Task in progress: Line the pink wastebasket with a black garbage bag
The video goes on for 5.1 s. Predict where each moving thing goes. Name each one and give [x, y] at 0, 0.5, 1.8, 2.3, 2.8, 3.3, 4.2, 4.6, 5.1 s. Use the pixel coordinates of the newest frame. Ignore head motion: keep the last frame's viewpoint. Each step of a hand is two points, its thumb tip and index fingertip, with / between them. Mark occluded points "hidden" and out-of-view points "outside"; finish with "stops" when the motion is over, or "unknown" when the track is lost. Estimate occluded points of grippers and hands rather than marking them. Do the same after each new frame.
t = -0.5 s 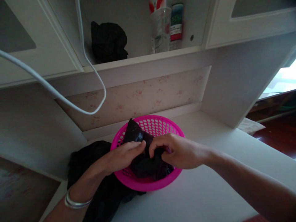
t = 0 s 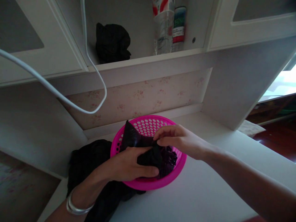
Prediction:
black garbage bag: [152, 155] [152, 157] [153, 155] [152, 153] [154, 150] [152, 151] [155, 147] [153, 147] [150, 144]
left hand: [156, 174]/[159, 163] [143, 158]/[158, 155] [132, 150]/[140, 161] [139, 147]/[145, 147] [142, 148]/[143, 147] [139, 140]/[131, 144] [148, 145]/[153, 143] [143, 133]/[143, 141] [135, 129]/[134, 139]
right hand: [158, 144]/[154, 144] [158, 158]/[146, 146] [146, 135]/[139, 131] [150, 135]/[147, 137] [152, 142]/[155, 147] [154, 143]/[152, 146] [158, 134]/[156, 133] [151, 136]/[156, 137] [169, 143]/[171, 151]

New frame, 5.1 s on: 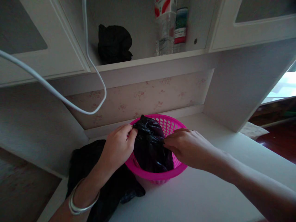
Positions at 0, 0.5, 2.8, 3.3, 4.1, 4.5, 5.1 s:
black garbage bag: [151, 146] [152, 143] [167, 162] [165, 161] [159, 164] [150, 152] [156, 162]
left hand: [136, 130]/[135, 140] [142, 131]/[144, 135] [161, 162]/[151, 146] [152, 152]/[148, 143] [146, 146]/[139, 129] [108, 158]/[103, 155] [134, 183]/[112, 161]
right hand: [170, 145]/[172, 153] [153, 146]/[160, 147] unknown

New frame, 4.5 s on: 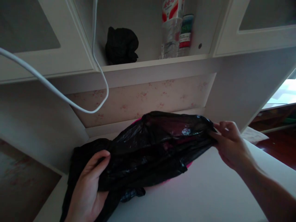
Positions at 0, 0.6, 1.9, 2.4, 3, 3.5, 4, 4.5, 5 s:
black garbage bag: [153, 151] [157, 161] [157, 161] [160, 161] [164, 161] [166, 164] [170, 168] stops
pink plastic wastebasket: [160, 151] [160, 151] [160, 151] [161, 156] [162, 159] [166, 168] [170, 172] stops
left hand: [112, 155]/[106, 152] [135, 181]/[113, 159] [124, 130]/[123, 133] unknown
right hand: [208, 128]/[213, 130] [196, 161]/[195, 137] [170, 118]/[170, 119] unknown

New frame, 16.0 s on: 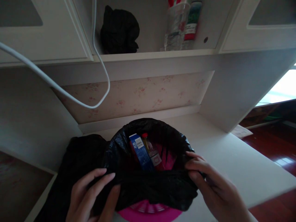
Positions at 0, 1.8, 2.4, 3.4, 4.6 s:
black garbage bag: [150, 166] [153, 159] [150, 158] [147, 172] [138, 172]
right hand: [190, 172]/[185, 169] [157, 123]/[157, 123] [153, 122]/[146, 115] [159, 134]/[154, 111] [148, 213]/[128, 139]

